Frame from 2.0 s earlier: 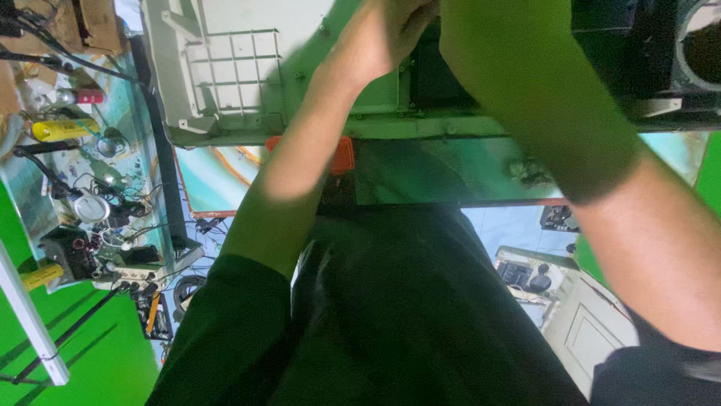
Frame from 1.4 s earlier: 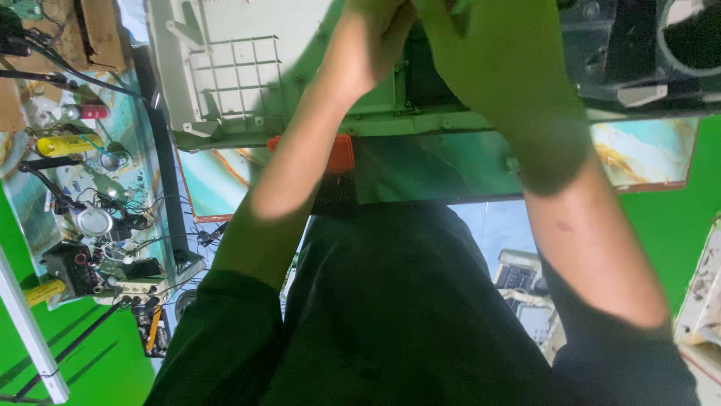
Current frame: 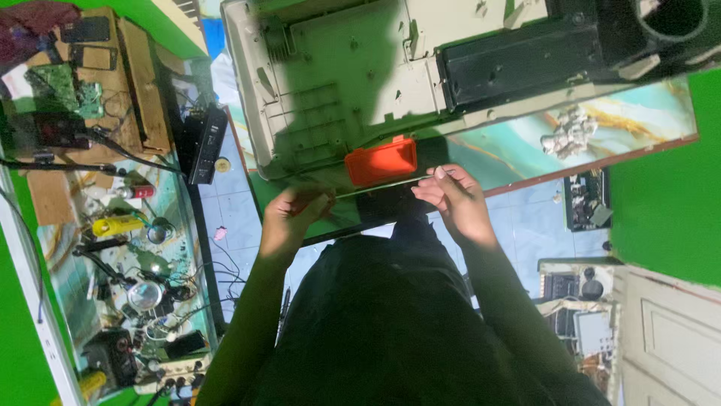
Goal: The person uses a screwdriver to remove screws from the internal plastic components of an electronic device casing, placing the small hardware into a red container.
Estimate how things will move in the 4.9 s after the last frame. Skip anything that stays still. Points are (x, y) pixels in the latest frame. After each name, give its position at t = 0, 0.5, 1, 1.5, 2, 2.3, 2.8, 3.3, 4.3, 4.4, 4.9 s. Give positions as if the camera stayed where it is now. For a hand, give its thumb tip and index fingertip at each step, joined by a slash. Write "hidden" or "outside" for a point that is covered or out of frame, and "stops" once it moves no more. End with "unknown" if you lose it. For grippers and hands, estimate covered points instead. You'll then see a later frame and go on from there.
orange-handled screwdriver: (355, 192) (396, 202) (396, 190) (415, 179) (416, 185) (418, 178) (417, 176) (412, 174) stops
left hand: (321, 204)/(325, 195) (381, 210)/(378, 207) (383, 199)/(380, 196) (413, 187)/(401, 178) (406, 193)/(404, 176) (404, 191)/(399, 173) (402, 190)/(397, 173) (397, 189)/(393, 174) (394, 187)/(391, 170) (394, 187)/(391, 171) (385, 182)/(386, 171)
right hand: (442, 172)/(433, 173) (468, 190)/(456, 190) (439, 182)/(439, 173) (426, 182)/(428, 179) (413, 174)/(409, 173) (408, 181)/(408, 179) (405, 181)/(407, 177) (401, 181)/(406, 179) (394, 180)/(400, 175) (398, 178)/(402, 173) (410, 183)/(406, 177)

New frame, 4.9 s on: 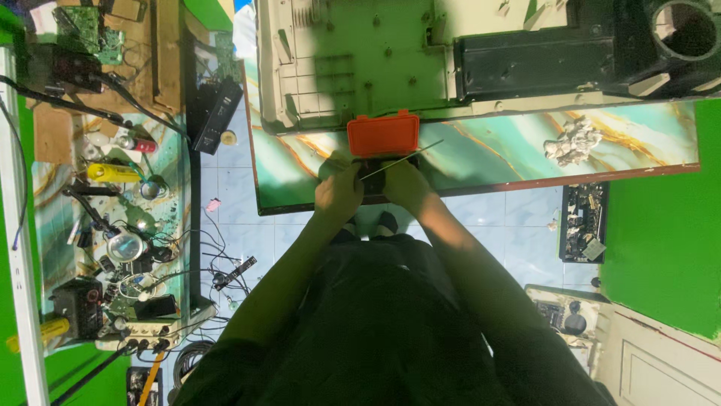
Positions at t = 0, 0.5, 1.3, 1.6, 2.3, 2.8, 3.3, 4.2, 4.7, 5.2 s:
orange-handled screwdriver: (381, 169) (372, 173) (371, 173) (370, 173) (368, 177) (366, 178) (359, 176) (360, 94) (359, 54) (393, 85)
left hand: (357, 173)/(358, 162) (357, 183)/(360, 168) (358, 187)/(361, 169) (356, 187)/(359, 168) (352, 190)/(352, 173) (351, 191)/(353, 175) (354, 190)/(350, 178) (372, 109)/(376, 96) (341, 82)/(342, 83) (336, 99)/(336, 95)
right hand: (388, 182)/(386, 176) (370, 186)/(373, 179) (372, 181)/(379, 178) (373, 185)/(377, 177) (380, 195)/(372, 192) (369, 199)/(366, 197) (371, 187)/(374, 180) (389, 106)/(387, 110) (366, 57)/(360, 52) (387, 102)/(382, 78)

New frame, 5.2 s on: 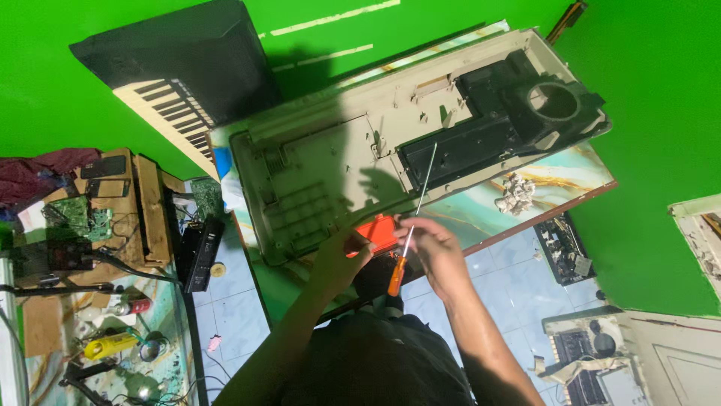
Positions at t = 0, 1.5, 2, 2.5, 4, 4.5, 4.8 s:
orange-handled screwdriver: (413, 223) (582, 192) (561, 156) (542, 118) (506, 147) (498, 153) (495, 158)
left hand: (371, 247)/(368, 244) (480, 212)/(475, 204) (471, 179)/(463, 173) (460, 168)/(456, 167) (452, 163)/(450, 161) (450, 157)/(446, 161) (446, 160)/(444, 163)
right hand: (414, 237)/(403, 221) (567, 195)/(559, 192) (549, 158)/(543, 159) (529, 123)/(524, 123) (498, 148)/(500, 156) (493, 155)/(489, 156) (490, 158)/(485, 157)

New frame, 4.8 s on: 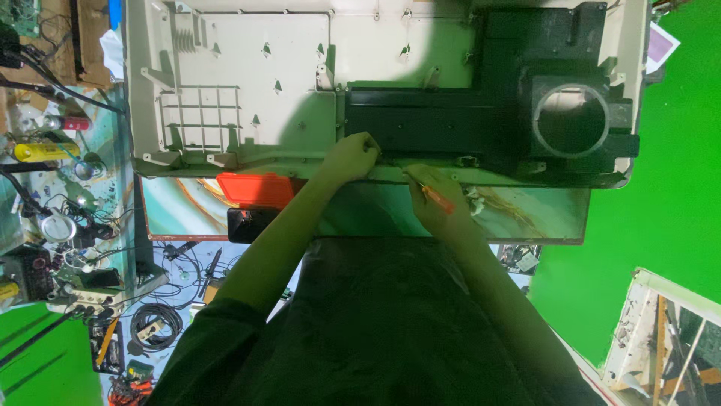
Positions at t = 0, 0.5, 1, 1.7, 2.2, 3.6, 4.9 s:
orange-handled screwdriver: (418, 183) (423, 184) (418, 186) (420, 180) (413, 172) (415, 142) (406, 136)
left hand: (374, 150)/(375, 149) (377, 159)/(376, 156) (376, 159)/(378, 155) (376, 158)/(377, 153) (375, 159)/(378, 154) (408, 157)/(412, 145) (408, 150)/(416, 130)
right hand: (411, 181)/(410, 175) (412, 181)/(411, 174) (410, 183)/(410, 178) (414, 187)/(417, 187) (406, 173)/(408, 167) (424, 157)/(425, 113) (408, 142)/(411, 131)

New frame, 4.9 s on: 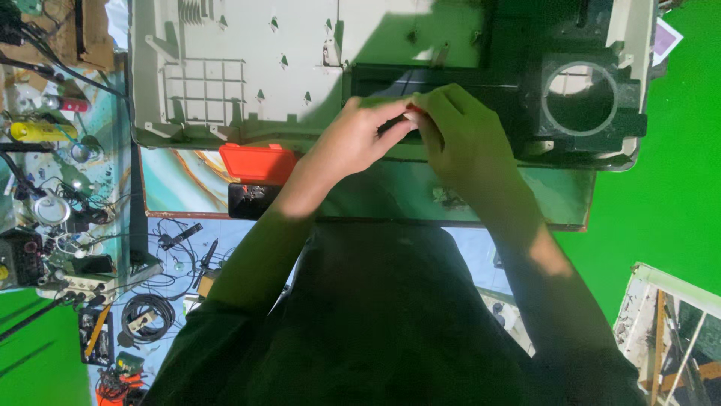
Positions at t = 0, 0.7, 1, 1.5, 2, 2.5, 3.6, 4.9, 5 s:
left hand: (412, 127)/(421, 106) (410, 130)/(419, 116) (409, 127)/(415, 110) (411, 129)/(421, 103) (406, 131)/(419, 107) (397, 128)/(403, 117) (409, 126)/(415, 110) (417, 137)/(428, 119) (414, 135)/(422, 118)
right hand: (414, 115)/(417, 103) (416, 117)/(419, 108) (405, 120)/(417, 113) (412, 121)/(414, 104) (416, 125)/(412, 110) (407, 127)/(400, 107) (413, 126)/(413, 108) (418, 128)/(422, 123) (415, 123)/(420, 117)

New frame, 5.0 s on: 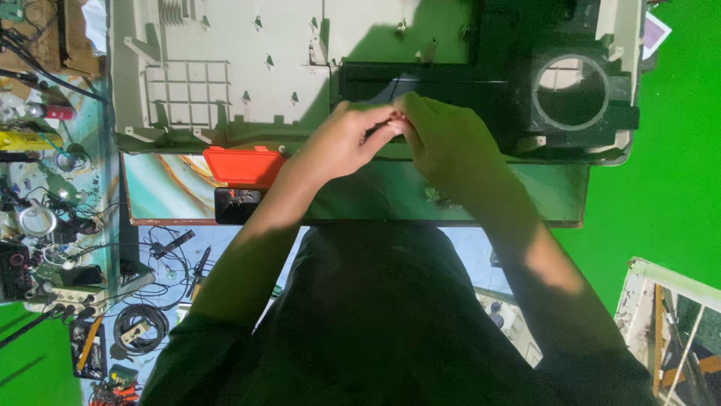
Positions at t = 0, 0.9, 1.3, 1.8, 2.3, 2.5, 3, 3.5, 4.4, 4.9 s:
orange-handled screwdriver: (398, 116) (407, 110) (422, 109) (380, 120) (287, 208) (216, 250) (100, 331) (90, 308) (70, 261) (111, 234)
left hand: (399, 131)/(406, 114) (401, 127)/(405, 113) (384, 125)/(390, 111) (314, 140)/(261, 106) (193, 249)/(203, 229) (125, 297)/(139, 275) (18, 378)/(38, 354) (15, 338)/(43, 318) (24, 257)/(54, 253) (63, 214)/(87, 217)
right hand: (399, 120)/(403, 113) (403, 115)/(409, 102) (468, 89)/(467, 87) (471, 115)/(457, 119) (367, 172)/(349, 175) (298, 222)/(288, 208) (182, 297)/(183, 281) (149, 295)/(158, 269) (139, 272)/(138, 255) (194, 252)/(194, 241)

